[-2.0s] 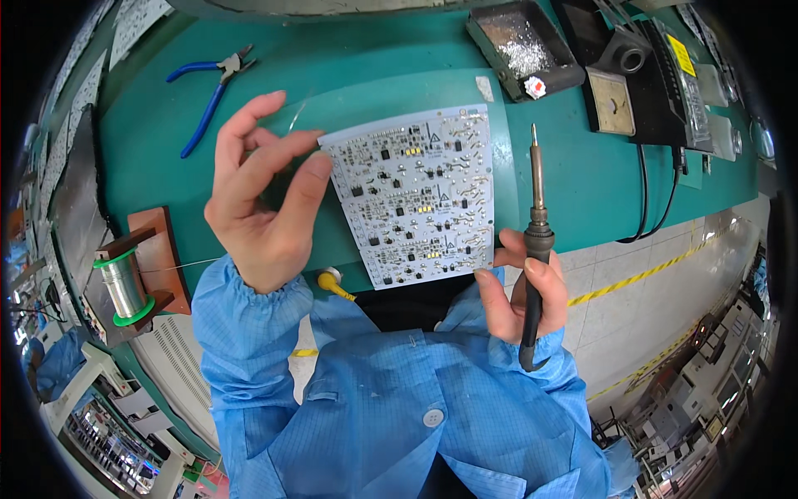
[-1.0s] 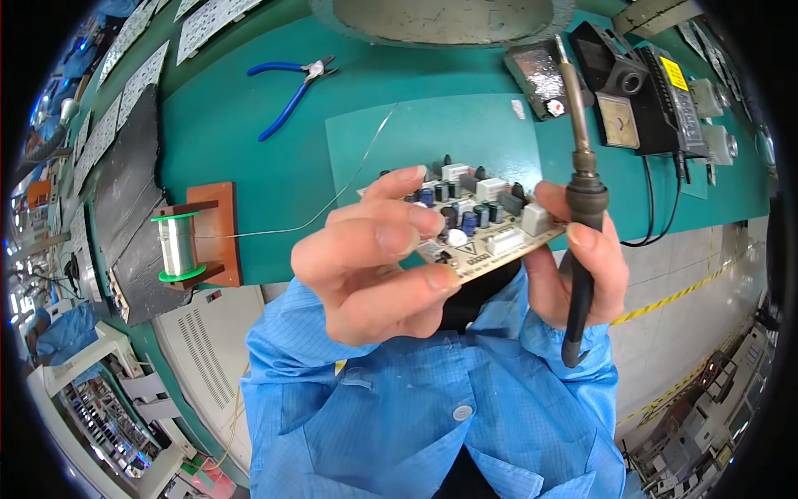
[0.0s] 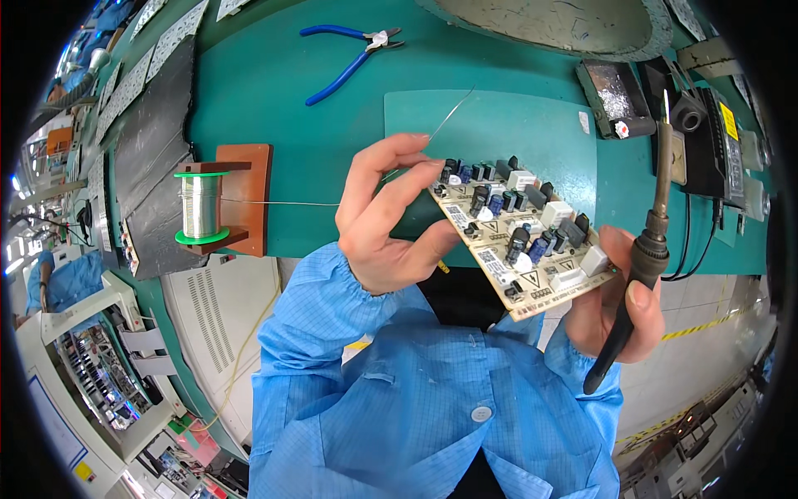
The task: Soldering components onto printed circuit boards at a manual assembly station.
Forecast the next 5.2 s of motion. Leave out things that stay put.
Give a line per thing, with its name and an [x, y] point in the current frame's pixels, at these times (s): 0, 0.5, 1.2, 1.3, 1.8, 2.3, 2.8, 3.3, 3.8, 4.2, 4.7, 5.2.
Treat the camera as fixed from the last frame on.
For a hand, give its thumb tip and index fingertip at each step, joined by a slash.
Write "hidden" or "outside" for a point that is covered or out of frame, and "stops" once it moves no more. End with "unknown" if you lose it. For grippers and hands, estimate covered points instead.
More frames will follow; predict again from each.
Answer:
soldering iron: [650, 249] [652, 257] [636, 213] [642, 219] [639, 239] [639, 243] [643, 260] [617, 222] [593, 227] [624, 228] [621, 213] [648, 200]
white circuit board panel: [521, 240] [525, 240] [459, 260] [456, 258] [436, 248] [503, 178] [516, 190] [524, 185] stops
solder wire strand: [322, 205] [322, 205] [322, 205] [322, 205] [322, 205] [322, 205] [322, 205] [322, 205] [435, 125] [357, 192] [361, 196] [379, 127]
left hand: [468, 220]/[435, 163] [484, 229]/[456, 170] [464, 237]/[448, 178] [466, 246]/[444, 172] [437, 213]/[437, 165] [460, 214]/[458, 157] [407, 201]/[436, 230] [441, 155]/[437, 133] [425, 145]/[433, 131] [491, 194]/[505, 184] [495, 192]/[508, 181] [436, 152]/[444, 104]
right hand: [566, 287]/[634, 291] [571, 324]/[623, 289] [543, 256]/[635, 240] [539, 256]/[634, 241] [531, 259]/[642, 269] [537, 284]/[634, 268] [539, 299]/[642, 301] [550, 263]/[613, 237] [559, 261]/[583, 231] [645, 265]/[646, 228] [640, 236]/[635, 213] [670, 228]/[664, 200]

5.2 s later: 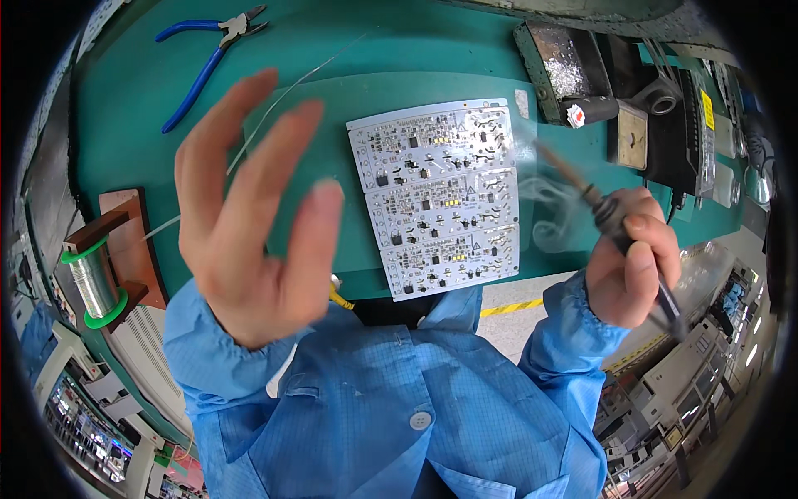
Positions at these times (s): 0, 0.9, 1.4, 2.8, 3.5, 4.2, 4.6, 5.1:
soldering iron: [608, 215] [613, 172] [615, 210] [614, 199] [596, 214] [611, 228] [641, 248] [643, 270]
white circuit board panel: [439, 200] [445, 164] hidden hidden hidden hidden hidden hidden
white circuit board panel: hidden hidden hidden [57, 330] [59, 305] hidden [408, 214] [529, 225]
solder wire strand: [247, 143] [219, 204] stops
left hand: [305, 183]/[307, 113] [437, 267]/[409, 153] unknown
right hand: [635, 257]/[630, 216] [601, 207]/[618, 170] [594, 253]/[615, 212] [613, 226]/[624, 192] [596, 216]/[614, 186] [609, 229]/[629, 195] [584, 352]/[647, 247] [600, 327]/[652, 258]

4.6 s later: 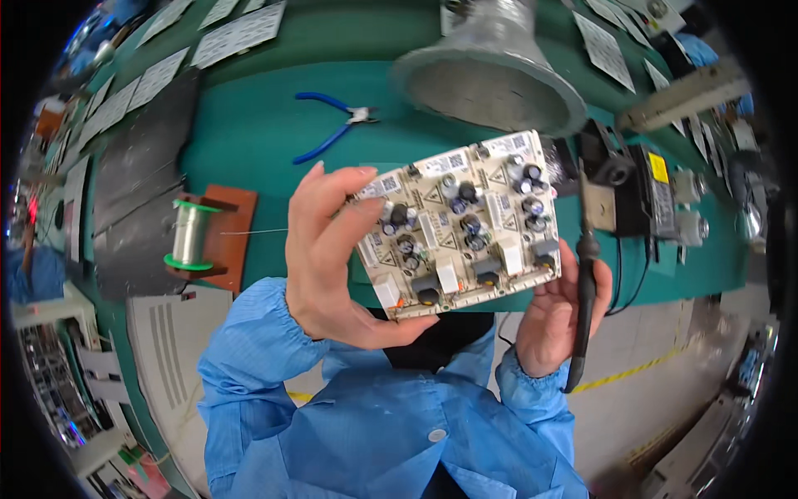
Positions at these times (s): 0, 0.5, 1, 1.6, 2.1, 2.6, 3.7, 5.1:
soldering iron: [587, 249] [599, 272] [610, 284] [528, 302] [601, 271] [596, 275] [567, 289] [534, 269]
white circuit board panel: [459, 225] [523, 247] [526, 245] [460, 257] [502, 275] [498, 274] [478, 273] [445, 268]
left hand: [417, 300]/[369, 187] [471, 302]/[465, 206] [477, 311]/[448, 192] [407, 273]/[415, 263] [421, 234]/[446, 215] [420, 231]/[445, 211] [412, 233]/[431, 216] [386, 206]/[388, 197]
right hand: [561, 312]/[599, 258] [573, 307]/[609, 270] [552, 323]/[610, 304] [466, 342]/[509, 317] [548, 299]/[584, 288] [542, 302]/[578, 294] [515, 301]/[556, 303] [499, 299]/[524, 273]

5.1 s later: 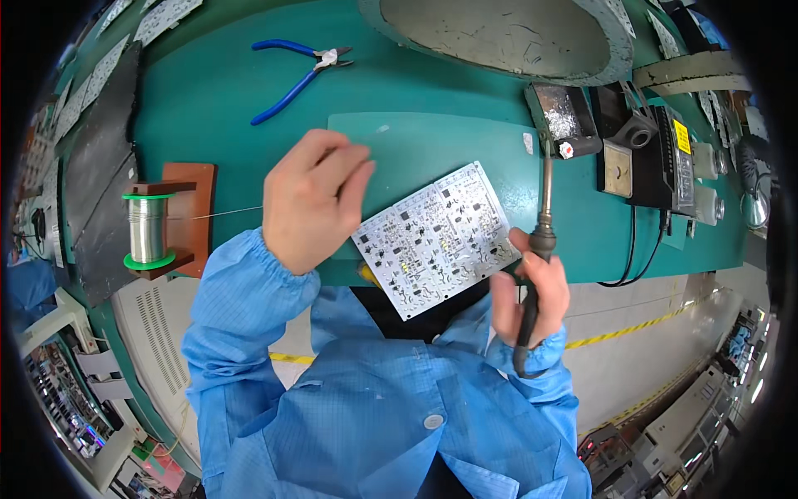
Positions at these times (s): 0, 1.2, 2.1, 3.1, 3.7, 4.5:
soldering iron: [542, 242] [557, 197] [535, 236] [522, 231] [543, 222] [525, 249]
solder wire strand: [243, 210] [286, 196] [291, 204] [205, 223] stops
left hand: [362, 167]/[363, 156] [423, 199]/[434, 189] [432, 201]/[435, 193] [460, 186]/[462, 162] [474, 195]/[474, 179] [461, 192]/[464, 177]
right hand: [500, 274]/[532, 248] [578, 213]/[571, 193] [543, 262]/[552, 241] [487, 273]/[523, 238] [496, 264]/[542, 235] [530, 294]/[540, 261]

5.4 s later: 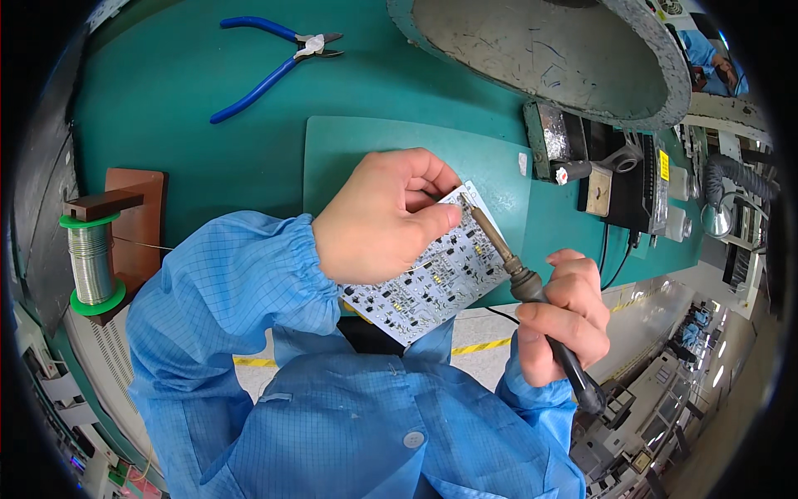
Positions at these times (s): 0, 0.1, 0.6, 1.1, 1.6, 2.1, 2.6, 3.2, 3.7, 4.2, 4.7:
soldering iron: [526, 286] [525, 285] [523, 291] [579, 238] [612, 301] [560, 230] [556, 247] [557, 243] [529, 265] [562, 241] [547, 231]
white circuit board panel: [426, 264] [426, 264] [428, 263] [450, 267] [539, 290] [457, 237] [455, 240] stops
solder wire strand: [150, 246] [150, 246] [150, 246] [150, 246] [150, 246] [217, 278] [228, 203] [207, 212] [229, 211] [250, 200] [264, 190]
left hand: [454, 216]/[455, 198] [453, 216]/[455, 198] [456, 214]/[458, 195] [458, 229]/[470, 202] [455, 275]/[498, 256] [385, 302]/[405, 299] [408, 196]/[412, 192] [398, 193]/[398, 189] [408, 203]/[409, 199] [432, 184]/[435, 182] [442, 176]/[446, 174]
right hand: [515, 327]/[526, 309] [514, 327]/[525, 309] [512, 339]/[514, 315] [558, 279]/[576, 245] [544, 316]/[613, 321] [507, 259]/[555, 234] [489, 285]/[552, 253] [489, 282]/[556, 249] [534, 305]/[546, 268] [574, 271]/[578, 244] [557, 255]/[561, 234]

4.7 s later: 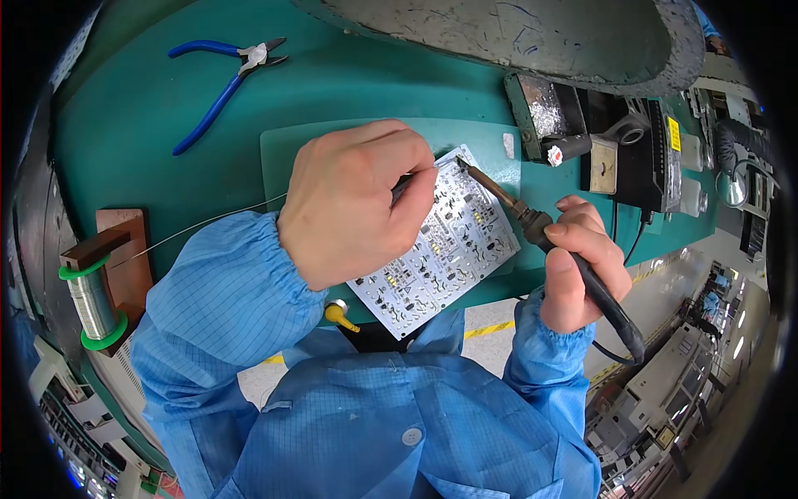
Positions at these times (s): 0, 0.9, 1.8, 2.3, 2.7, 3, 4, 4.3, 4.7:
soldering iron: [537, 226] [529, 230] [546, 235] [529, 233] [531, 231] [534, 232] [565, 197] [560, 181] [561, 174]
left hand: [413, 173]/[417, 171] [415, 176]/[415, 176] [412, 173]/[416, 175] [416, 173]/[422, 172] [420, 174]/[426, 175] [421, 174]/[427, 176] [422, 171]/[427, 167] [426, 171]/[431, 167] [423, 163]/[435, 160]
right hand: [549, 254]/[555, 227] [541, 255]/[547, 234] [570, 271]/[567, 235] [547, 264]/[543, 232] [544, 259]/[548, 237] [555, 258]/[554, 236] [604, 223]/[583, 194] [598, 198]/[571, 173] [602, 187]/[572, 165]

